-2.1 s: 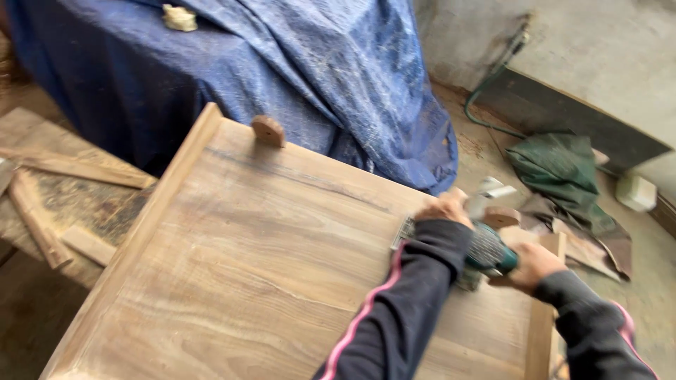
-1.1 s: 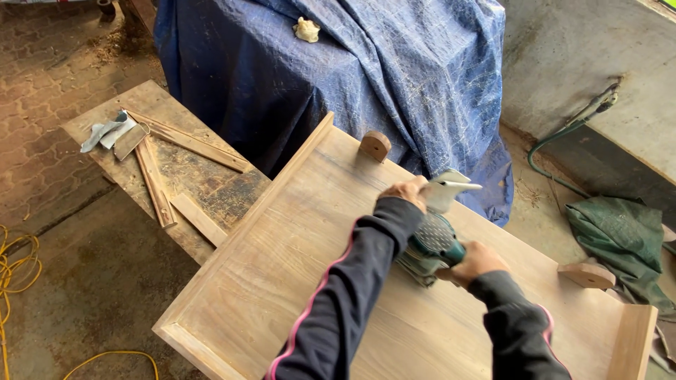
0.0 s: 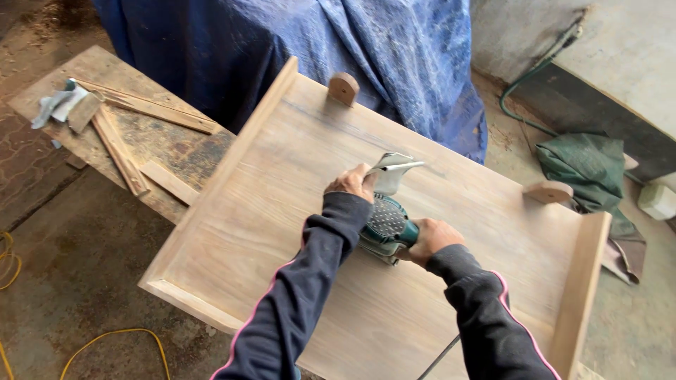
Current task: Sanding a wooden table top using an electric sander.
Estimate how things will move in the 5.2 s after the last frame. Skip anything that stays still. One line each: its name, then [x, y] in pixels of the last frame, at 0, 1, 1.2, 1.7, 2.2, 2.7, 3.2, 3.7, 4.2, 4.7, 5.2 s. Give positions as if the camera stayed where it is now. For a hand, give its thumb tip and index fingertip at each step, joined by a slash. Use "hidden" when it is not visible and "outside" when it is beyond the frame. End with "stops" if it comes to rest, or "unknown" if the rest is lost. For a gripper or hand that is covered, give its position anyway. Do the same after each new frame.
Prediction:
teal electric sander: [386, 224] [507, 325] [455, 290] [311, 203] [287, 198] [397, 274] [514, 363] [437, 314] [290, 234] [251, 224] [355, 306]
folded gray sandpaper sheet: [392, 171] [527, 273] [470, 236] [317, 148] [292, 145] [403, 220] [534, 314] [456, 272] [302, 185] [262, 176] [369, 260]
left hand: [376, 172]/[366, 177] [501, 280]/[497, 275] [446, 244]/[444, 239] [302, 150]/[295, 155] [274, 148]/[270, 152] [389, 223]/[380, 227] [503, 321]/[499, 313] [428, 276]/[431, 268] [284, 185]/[280, 187] [244, 179]/[241, 179] [348, 259]/[341, 257]
right hand: [398, 255]/[401, 236] [513, 357]/[522, 341] [465, 323]/[475, 305] [329, 233]/[335, 213] [302, 230]/[308, 211] [411, 306]/[417, 287] outside/[523, 375] [445, 346]/[458, 328] [304, 263]/[314, 243] [270, 253]/[279, 234] [368, 336]/[376, 311]

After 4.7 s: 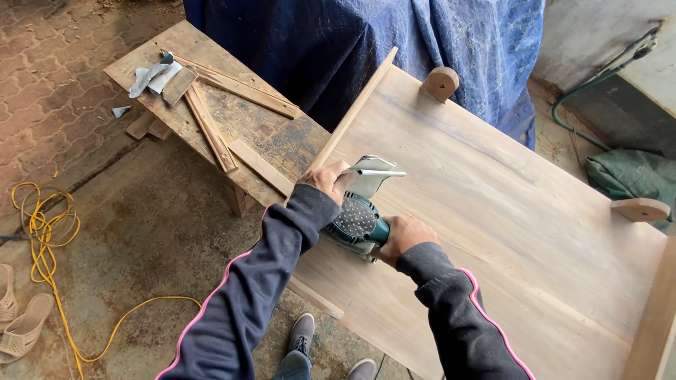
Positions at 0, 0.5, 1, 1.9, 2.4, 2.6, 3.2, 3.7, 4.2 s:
teal electric sander: [355, 223] [453, 319] outside [355, 269] [361, 295] [410, 335] [444, 373] outside outside
folded gray sandpaper sheet: [371, 175] [478, 273] outside [371, 223] [378, 247] [440, 292] [473, 328] [505, 356] [504, 347]
left hand: [354, 176]/[348, 176] [456, 269]/[445, 267] [553, 375]/[554, 368] [352, 226]/[347, 225] [356, 248]/[348, 250] [408, 291]/[405, 289] [438, 330]/[438, 322] [468, 357]/[469, 348] [466, 349]/[468, 340]
right hand: [373, 253]/[380, 236] [463, 351]/[468, 325] outside [373, 299]/[383, 281] [380, 325]/[388, 308] [427, 369]/[430, 342] outside/[459, 373] outside outside

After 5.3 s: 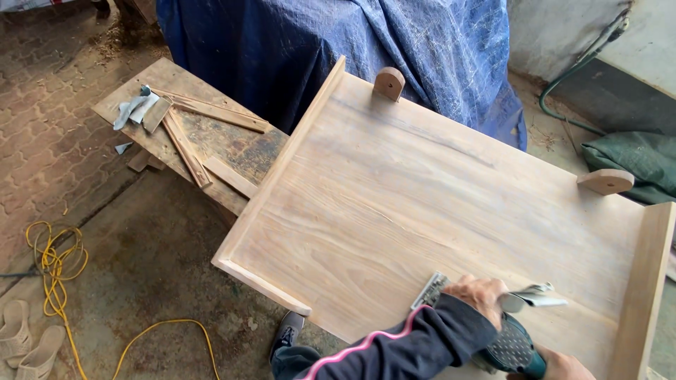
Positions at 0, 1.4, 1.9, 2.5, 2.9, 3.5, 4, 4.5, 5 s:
teal electric sander: [507, 345] [477, 267] [409, 221] [330, 174] [340, 167] [348, 186] [451, 244] [462, 255] [374, 187]
folded gray sandpaper sheet: [530, 298] [491, 216] [419, 174] [338, 132] [347, 125] [355, 141] [460, 192] [470, 203] [383, 139]
left hand: [498, 301]/[497, 296] [458, 219]/[459, 220] [395, 182]/[394, 180] [322, 133]/[317, 140] [332, 127]/[326, 131] [340, 142]/[333, 152] [437, 199]/[432, 198] [447, 210]/[445, 209] [367, 141]/[360, 148]
right hand: [513, 375]/[519, 353] [481, 300]/[494, 284] [424, 250]/[429, 231] [349, 198]/[354, 188] [358, 190]/[361, 178] [366, 210]/[371, 195] [462, 277]/[469, 261] [469, 289]/[476, 272] [387, 212]/[394, 199]

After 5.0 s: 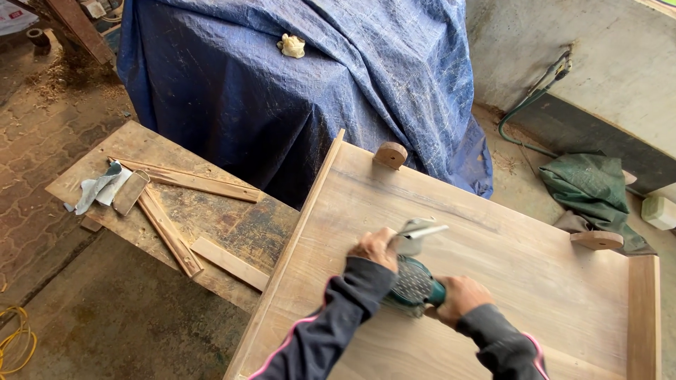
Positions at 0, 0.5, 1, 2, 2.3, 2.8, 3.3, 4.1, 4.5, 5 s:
teal electric sander: [411, 285] [385, 219] [486, 228] [403, 186] [404, 196] [519, 260] [593, 331] [423, 247] [391, 257] [501, 324]
folded gray sandpaper sheet: [417, 234] [390, 171] [501, 175] [406, 139] [402, 152] [526, 210] [613, 282] [429, 198] [389, 207] [511, 271]
left hand: [401, 238]/[391, 242] [374, 172]/[366, 179] [483, 183]/[478, 176] [396, 143]/[387, 141] [393, 152]/[384, 138] [508, 212]/[494, 215] [589, 282]/[582, 282] [415, 199]/[403, 205] [375, 210]/[365, 217] [494, 274]/[479, 282]
right hand: [427, 312]/[429, 291] [403, 245]/[404, 229] [495, 259]/[507, 249] [435, 211]/[434, 199] [443, 224]/[436, 210] [536, 290]/[534, 269] [597, 365]/[601, 349] [443, 277]/[441, 256] [415, 285]/[412, 266] [519, 356]/[516, 331]

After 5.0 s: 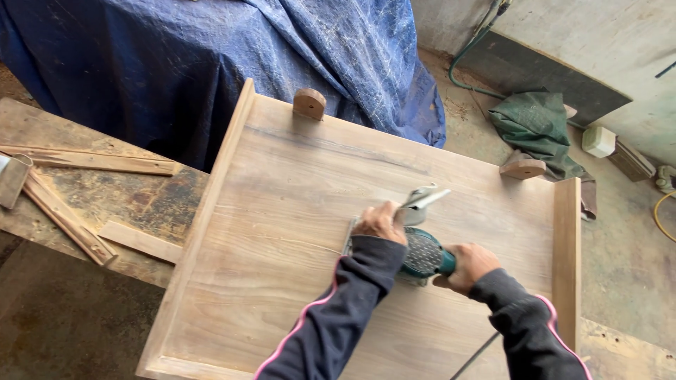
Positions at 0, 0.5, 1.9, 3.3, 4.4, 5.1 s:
teal electric sander: [418, 255] [531, 309] [265, 237] [439, 322] [278, 337] [468, 371]
folded gray sandpaper sheet: [421, 203] [546, 263] [263, 180] [437, 277] [264, 282] [479, 320]
left hand: [405, 208]/[394, 218] [518, 270]/[513, 267] [246, 186]/[241, 190] [421, 288]/[411, 288] [244, 296]/[240, 298] [459, 325]/[453, 323]
right hand: [438, 283]/[437, 261] [535, 336]/[543, 320] [286, 266]/[295, 243] [453, 343]/[463, 326] [311, 360]/[317, 335] outside/[485, 375]

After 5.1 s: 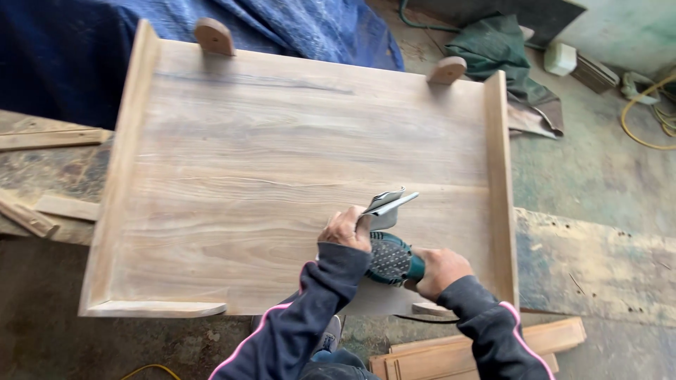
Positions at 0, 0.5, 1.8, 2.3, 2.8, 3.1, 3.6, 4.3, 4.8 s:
teal electric sander: [387, 259] [465, 268] [426, 121] [399, 66] [319, 42] [358, 54] [456, 81] [358, 55] [290, 51]
folded gray sandpaper sheet: [387, 207] [469, 221] [451, 64] [412, 21] outside [363, 0] [473, 29] outside [295, 4]
left hand: [368, 216]/[363, 215] [446, 229]/[441, 230] [426, 78]/[425, 77] [388, 27]/[390, 25] outside/[300, 1] outside/[344, 10] [449, 32]/[447, 34] [343, 6]/[344, 8] [281, 5]/[275, 8]
right hand: [407, 284]/[409, 264] [482, 288]/[477, 264] [426, 146]/[436, 147] [406, 92]/[413, 84] [338, 69]/[340, 57] [372, 80]/[374, 71] [457, 113]/[467, 107] [368, 83]/[377, 75] [315, 74]/[321, 67]

